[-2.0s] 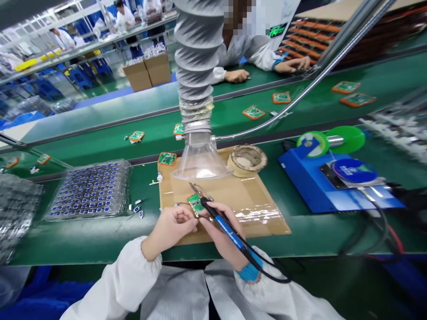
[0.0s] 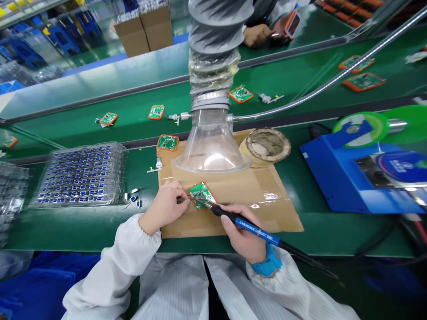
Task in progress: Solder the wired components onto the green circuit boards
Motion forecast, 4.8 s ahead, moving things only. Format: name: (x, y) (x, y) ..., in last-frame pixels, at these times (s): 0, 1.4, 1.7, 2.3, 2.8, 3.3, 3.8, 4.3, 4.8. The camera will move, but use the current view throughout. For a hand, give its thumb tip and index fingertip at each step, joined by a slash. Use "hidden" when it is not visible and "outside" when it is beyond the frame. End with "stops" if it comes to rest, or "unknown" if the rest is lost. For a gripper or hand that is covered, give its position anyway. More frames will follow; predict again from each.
blue soldering iron: (248, 226) (262, 225) (319, 207) (281, 216) (274, 209) (276, 213) (225, 226) (229, 225) (242, 224)
green circuit board in orange housing: (201, 196) (202, 195) (203, 195) (168, 184) (114, 118) stops
green circuit board in orange housing: (156, 112) (156, 112) (156, 112) (156, 112) (117, 117) (143, 152) (205, 195) (204, 201) (208, 198)
small blue wired component: (179, 200) (181, 198) (180, 199) (143, 162) (102, 121) stops
small blue wired component: hidden hidden hidden hidden hidden hidden hidden (150, 202) (164, 199)
left hand: (186, 199)/(185, 206) (186, 200)/(185, 206) (186, 201)/(186, 207) (158, 174)/(152, 176) (136, 123)/(134, 123) (132, 157)/(128, 152) (162, 198)/(165, 187) (149, 193)/(148, 197) (207, 216)/(202, 220)
right hand: (222, 214)/(221, 212) (237, 212)/(236, 209) (287, 185)/(294, 178) (260, 204)/(265, 194) (259, 200)/(260, 192) (258, 202)/(258, 194) (209, 220)/(207, 203) (212, 214)/(213, 199) (210, 212)/(214, 200)

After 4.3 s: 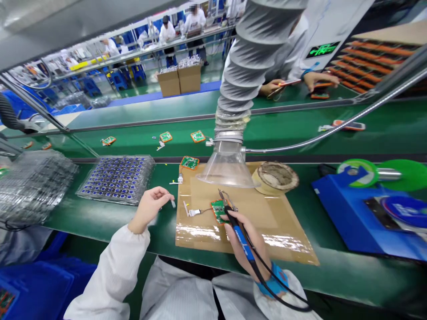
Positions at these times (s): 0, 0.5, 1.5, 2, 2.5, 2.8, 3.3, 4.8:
blue soldering iron: (240, 236) (251, 232) (264, 240) (263, 242) (263, 241) (264, 241) (299, 243) (300, 225)
green circuit board in orange housing: (219, 211) (233, 201) (226, 200) (228, 199) (229, 199) (228, 199) (228, 199) (173, 138)
green circuit board in orange housing: (197, 136) (197, 136) (197, 136) (197, 136) (197, 136) (197, 136) (197, 136) (163, 140)
small blue wired component: (173, 203) (185, 202) (208, 201) (209, 200) (209, 199) (209, 200) (209, 200) (159, 141)
left hand: (174, 195)/(171, 199) (220, 222)/(216, 227) (208, 209)/(207, 215) (209, 208)/(207, 214) (209, 208)/(207, 214) (209, 208)/(207, 214) (208, 208)/(207, 213) (168, 135)/(165, 135)
right hand: (225, 224)/(226, 211) (223, 218)/(228, 209) (242, 227)/(243, 225) (241, 228)/(243, 227) (242, 227)/(243, 226) (243, 227)/(245, 226) (274, 226)/(276, 225) (282, 215)/(288, 213)

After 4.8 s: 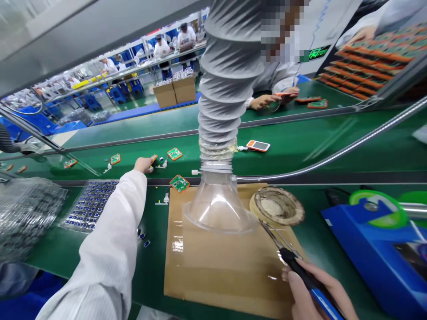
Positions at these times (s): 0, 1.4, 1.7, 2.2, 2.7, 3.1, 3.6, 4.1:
blue soldering iron: (310, 284) (234, 290) (244, 303) (246, 304) (268, 306) (278, 310) (270, 310) (272, 314)
green circuit board in orange housing: (153, 162) (205, 272) (207, 279) (217, 281) (219, 260) (218, 255) stops
small blue wired component: hidden hidden (170, 285) (184, 263) (194, 247) stops
left hand: (158, 156)/(156, 156) (155, 237)/(156, 240) (178, 264)/(177, 269) (213, 283)/(208, 287) (202, 247)/(201, 255) stops
right hand: (286, 267)/(294, 262) (218, 277)/(219, 255) (219, 283)/(222, 263) (216, 281)/(222, 268) (240, 278)/(241, 264) (246, 286)/(246, 283) (241, 284)/(243, 283) (241, 285)/(242, 281)

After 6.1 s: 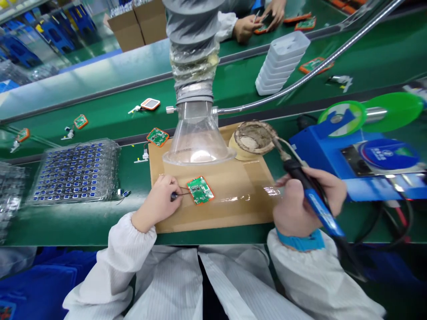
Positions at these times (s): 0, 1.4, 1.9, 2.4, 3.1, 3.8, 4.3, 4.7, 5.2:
blue soldering iron: (312, 197) hidden hidden hidden (208, 215) (213, 216) stops
green circuit board in orange housing: (200, 190) (68, 122) stops
green circuit board in orange housing: (150, 104) (150, 104) (110, 102) (105, 110) (183, 207) (187, 207) (189, 202) (190, 200) (192, 200)
small blue wired component: hidden hidden hidden hidden (125, 197) (133, 202) (160, 202) (158, 194) (165, 198)
left hand: (179, 196)/(181, 199) (128, 125)/(125, 114) (125, 116)/(121, 111) (125, 121)/(127, 131) (123, 202)/(123, 198) (133, 209)/(137, 210) (160, 203)/(159, 197) (165, 192)/(165, 195) (176, 195)/(177, 198)

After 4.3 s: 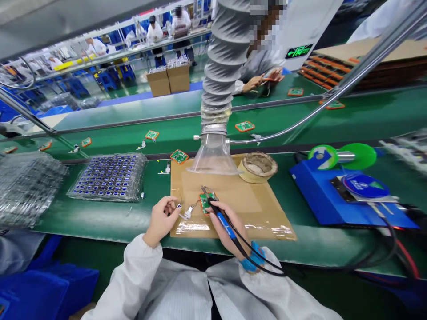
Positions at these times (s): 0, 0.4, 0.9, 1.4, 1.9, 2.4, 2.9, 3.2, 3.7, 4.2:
blue soldering iron: (223, 222) (224, 221) (226, 222) (228, 221) (255, 228) (248, 229) (247, 229) (248, 229) (248, 229) (302, 207)
small blue wired component: (179, 206) (177, 201) (184, 203) (191, 202) stops
left hand: (180, 206)/(178, 201) (183, 200)/(182, 203) (193, 201)/(194, 205) (199, 202)/(199, 206) stops
right hand: (212, 215)/(211, 204) (212, 214)/(211, 204) (213, 213)/(212, 202) (215, 212)/(215, 202) (238, 219)/(236, 215) (231, 218)/(229, 215) (230, 219)/(229, 216) (231, 219)/(229, 216) (232, 220)/(231, 217) (281, 193)/(286, 186)

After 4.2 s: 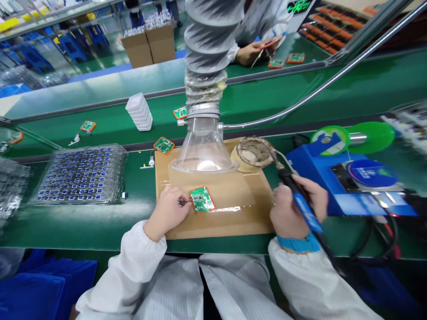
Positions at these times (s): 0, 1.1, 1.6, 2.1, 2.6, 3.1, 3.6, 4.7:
blue soldering iron: (302, 204) hidden hidden (253, 213) (211, 223) (223, 229) (227, 232) (248, 237)
green circuit board in orange housing: (202, 200) (105, 127) stops
green circuit board in orange housing: (181, 112) (147, 116) (149, 138) (195, 209) (196, 207) (202, 209) (204, 203) (207, 203)
small blue wired component: hidden hidden hidden hidden hidden (163, 233) (182, 214) (185, 199)
left hand: (187, 203)/(186, 207) (167, 124)/(163, 126) (143, 136)/(144, 141) (179, 204)/(176, 205) (130, 200)/(132, 195) (164, 224)/(165, 218) (200, 233)/(194, 232) (190, 202)/(190, 210)

